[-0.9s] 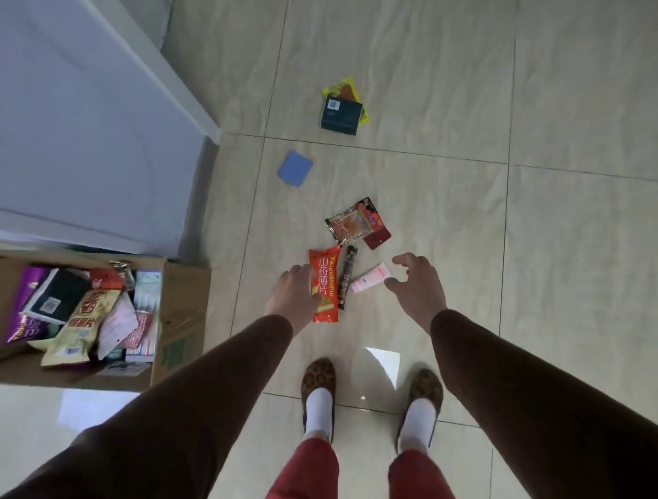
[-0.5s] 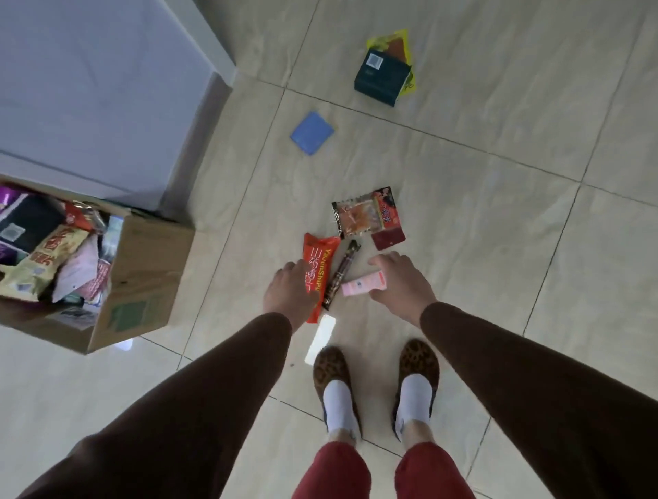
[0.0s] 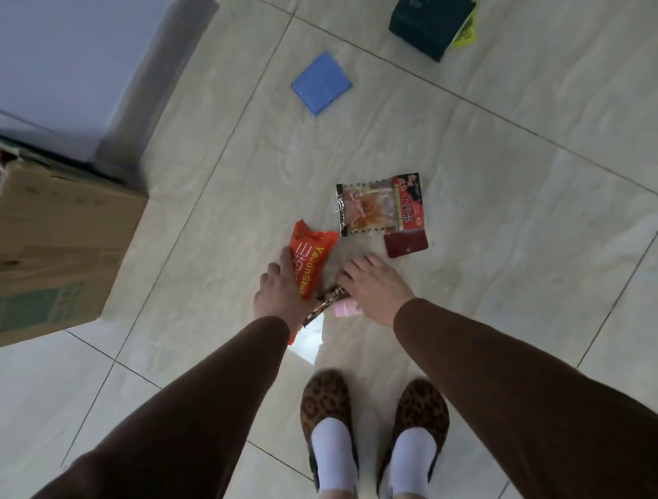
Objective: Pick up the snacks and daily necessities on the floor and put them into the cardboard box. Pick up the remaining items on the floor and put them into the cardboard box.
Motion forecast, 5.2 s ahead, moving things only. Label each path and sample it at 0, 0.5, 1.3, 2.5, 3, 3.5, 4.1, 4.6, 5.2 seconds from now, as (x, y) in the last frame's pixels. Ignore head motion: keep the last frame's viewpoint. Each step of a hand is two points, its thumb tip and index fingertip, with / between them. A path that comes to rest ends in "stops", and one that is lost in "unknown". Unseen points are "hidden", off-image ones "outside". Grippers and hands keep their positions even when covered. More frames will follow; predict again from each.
orange-red snack bag: (307, 273) (265, 286) outside outside stops
dark brown stick packet: (329, 300) (350, 289) outside hidden hidden hidden hidden hidden hidden
small pink tube: (352, 307) (374, 313) outside hidden hidden hidden hidden hidden hidden
clear and red snack packet: (379, 205) (379, 205) (379, 205) (379, 205) (379, 205) (379, 205) (379, 205) (377, 201) (439, 57)
dark red flat packet: (405, 240) (405, 240) (405, 240) (405, 240) (405, 240) (405, 240) (396, 240) (389, 239) (454, 89)
left hand: (322, 295)/(286, 249) (278, 309)/(227, 246) outside outside outside (189, 287)/(210, 215) (321, 193)/(324, 160) (331, 188)/(329, 159) (340, 86)/(331, 62)
right hand: (362, 292)/(344, 274) (398, 317)/(385, 287) outside outside outside/(42, 370) (334, 318)/(390, 289) (389, 192)/(433, 209) (385, 207)/(398, 215) (456, 67)/(454, 63)

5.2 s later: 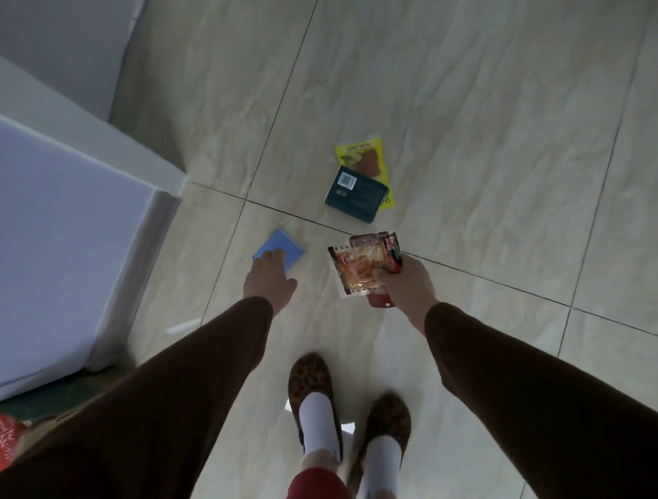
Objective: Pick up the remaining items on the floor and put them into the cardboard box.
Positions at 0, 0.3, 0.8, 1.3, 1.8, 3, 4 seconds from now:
clear and red snack packet: (364, 265) (365, 246) (399, 171) (359, 157) (389, 180) outside outside
dark red flat packet: (379, 294) (379, 270) (395, 208) (366, 190) (385, 217) outside outside
blue square cloth: (280, 250) (283, 250) (334, 198) (342, 208) (332, 244) outside outside
dark green box: (356, 194) (356, 194) (356, 194) (356, 194) (340, 218) outside outside
yellow snack packet: (365, 167) (365, 167) (365, 167) (365, 167) (383, 228) outside outside
left hand: (293, 280)/(282, 257) (288, 266)/(271, 240) (338, 199)/(327, 195) (343, 209)/(338, 180) (337, 243)/(319, 224) outside outside
right hand: (378, 271)/(376, 267) (373, 249)/(374, 245) (404, 182)/(403, 177) (364, 164)/(365, 161) (393, 190)/(401, 184) outside outside

